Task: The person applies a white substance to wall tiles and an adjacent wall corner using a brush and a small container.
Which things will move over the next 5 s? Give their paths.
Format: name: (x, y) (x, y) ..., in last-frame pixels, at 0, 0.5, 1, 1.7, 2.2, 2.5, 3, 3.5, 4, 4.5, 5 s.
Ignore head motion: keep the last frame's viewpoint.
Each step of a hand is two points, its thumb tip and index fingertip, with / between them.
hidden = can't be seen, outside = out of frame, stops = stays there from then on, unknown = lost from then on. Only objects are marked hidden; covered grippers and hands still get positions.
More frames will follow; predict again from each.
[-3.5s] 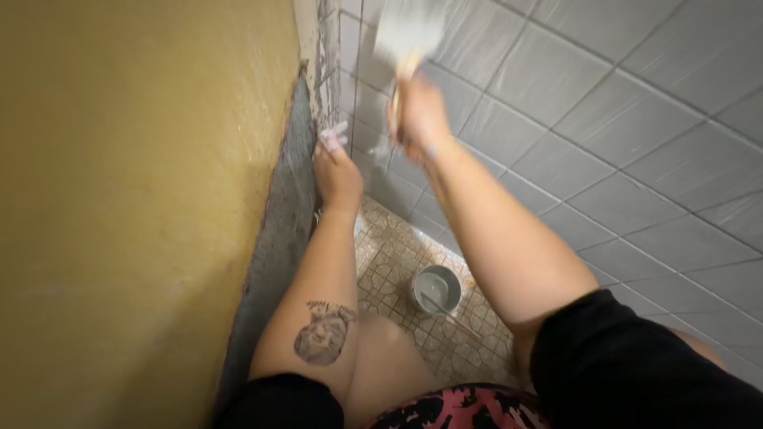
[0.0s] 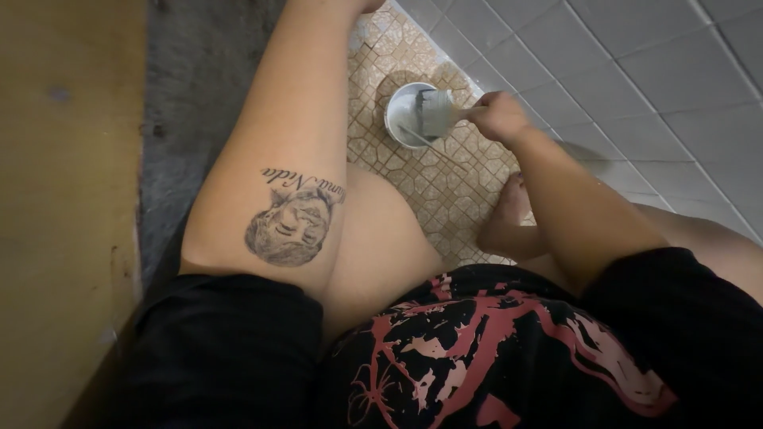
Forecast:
wide paintbrush with wooden handle: (451, 113) (468, 108) (449, 104) (449, 110) (455, 101) (462, 101) (449, 113) (468, 42) (404, 25) outside outside
right hand: (463, 115)/(477, 117) (481, 110)/(493, 109) (465, 116)/(475, 107) (471, 125)/(471, 109) (482, 107)/(475, 97) (489, 111)/(481, 99) (480, 127)/(469, 114) (494, 106)/(510, 80) (489, 96)/(505, 63) (556, 63)/(544, 34) (546, 63)/(535, 34)

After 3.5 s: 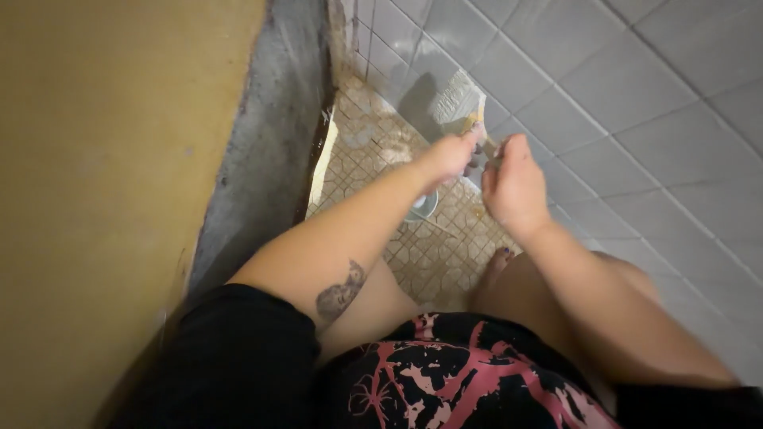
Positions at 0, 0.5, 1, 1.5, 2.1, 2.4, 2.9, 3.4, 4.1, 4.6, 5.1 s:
wide paintbrush with wooden handle: (473, 122) (427, 106) (406, 65) (418, 59) (420, 27) (408, 34) (403, 46) (413, 44) (414, 36) (419, 32) (404, 48)
left hand: (475, 131)/(476, 152) (442, 118)/(446, 128) (409, 76)/(395, 72) (421, 66)/(404, 64) (420, 38)/(409, 38) (414, 43)/(404, 40) (409, 57)/(395, 51) (414, 48)/(401, 47) (416, 42)/(403, 43) (404, 32)/(391, 33) (393, 49)/(392, 37)
right hand: (490, 169)/(502, 150) (485, 159)/(498, 137) (541, 144)/(532, 122) (535, 144)/(526, 122) (535, 145)/(525, 126) (533, 146)/(524, 128) (534, 144)/(526, 127) (527, 145)/(520, 129) (498, 126)/(496, 106) (442, 73)/(418, 86) (395, 61)/(388, 60)

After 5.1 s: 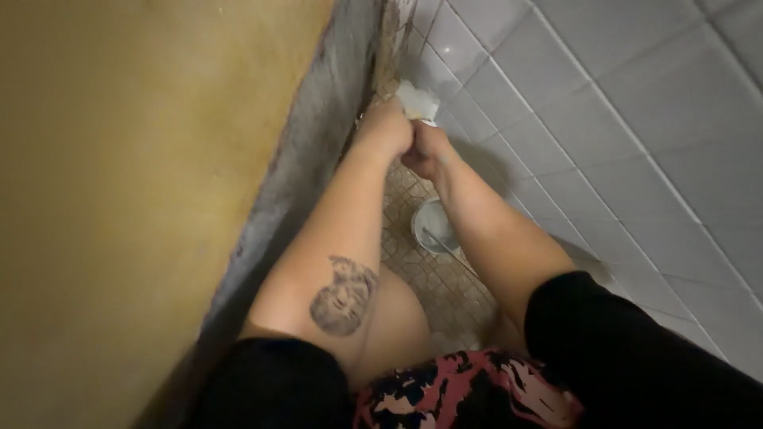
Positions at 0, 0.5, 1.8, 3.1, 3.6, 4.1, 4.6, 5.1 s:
wide paintbrush with wooden handle: (414, 111) (430, 106) (433, 89) (448, 65) (446, 70) (433, 99) (438, 98) (424, 103)
left hand: (402, 120)/(402, 107) (410, 112)/(415, 100) (412, 108)/(419, 91) (421, 85)/(405, 77) (418, 82)/(403, 73) (419, 79)/(406, 73) stops
right hand: (405, 124)/(398, 122) (418, 113)/(406, 111) (419, 95)/(409, 95) (448, 80)/(425, 76) (435, 88)/(420, 88) (417, 112)/(408, 113) (426, 103)/(416, 107) (414, 123)/(409, 128)

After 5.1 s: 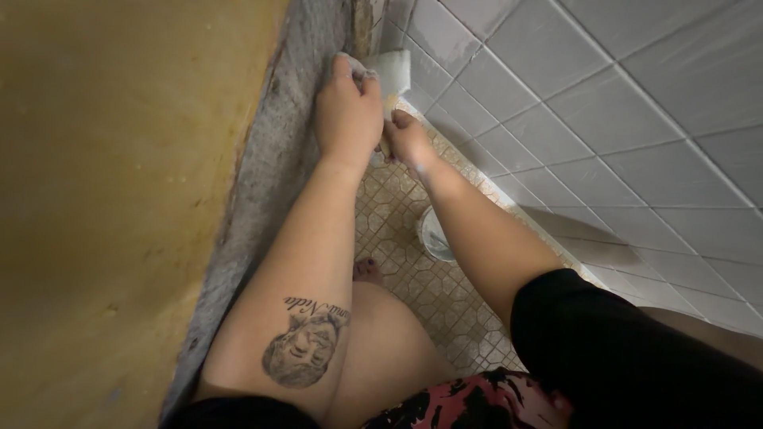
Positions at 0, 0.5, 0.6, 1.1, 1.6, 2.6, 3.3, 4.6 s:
wide paintbrush with wooden handle: (391, 95) (406, 101) (414, 89) (423, 104) (401, 123) (416, 71) (420, 93) (404, 52)
left hand: (371, 75)/(358, 70) (373, 74)/(362, 75) (374, 74)/(363, 75) (376, 75)/(365, 75) (378, 74)/(366, 71) (371, 56)/(360, 58) (365, 44)/(356, 55) (363, 40)/(354, 43)
right hand: (383, 119)/(379, 126) (406, 120)/(400, 125) (413, 114)/(405, 120) (419, 124)/(410, 128) (405, 129)/(392, 131) (413, 76)/(403, 84) (412, 87)/(405, 95) (400, 82)/(395, 88)

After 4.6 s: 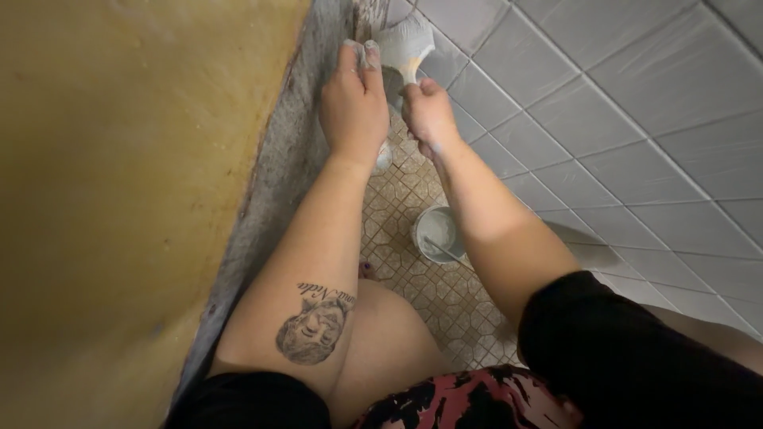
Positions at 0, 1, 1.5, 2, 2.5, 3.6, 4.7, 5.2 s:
wide paintbrush with wooden handle: (410, 64) (421, 85) (409, 98) (414, 48) (428, 37) (395, 81) (396, 9) (392, 60)
left hand: (373, 52)/(365, 55) (370, 45)/(365, 54) (374, 47)/(364, 47) (375, 38)/(366, 37) (373, 43)/(369, 43) (373, 45)/(368, 37) (369, 46)/(370, 38) (366, 43)/(365, 31)
right hand: (406, 93)/(402, 98) (417, 105)/(408, 109) (405, 96)/(400, 103) (420, 41)/(415, 55) (429, 48)/(422, 71) (394, 78)/(378, 80) (403, 12)/(389, 25) (397, 77)/(390, 89)

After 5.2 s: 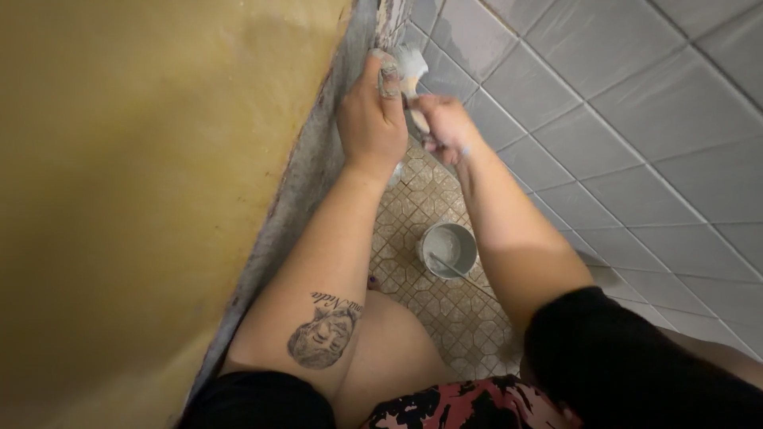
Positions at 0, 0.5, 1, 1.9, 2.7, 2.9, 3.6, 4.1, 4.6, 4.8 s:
wide paintbrush with wooden handle: (411, 81) (426, 80) (442, 77) (451, 47) (417, 63) outside (442, 80) (446, 65) (480, 10) (432, 86)
left hand: (392, 70)/(391, 56) (392, 69)/(393, 60) (388, 67)/(389, 58) (380, 60)/(391, 66) stops
right hand: (415, 98)/(407, 109) (427, 99)/(419, 111) (448, 72)/(445, 93) (456, 37)/(450, 55) (425, 54)/(414, 62) (443, 22)/(438, 38) (442, 68)/(435, 84) (440, 51)/(438, 64) (444, 48)/(443, 31) (411, 94)/(406, 85)

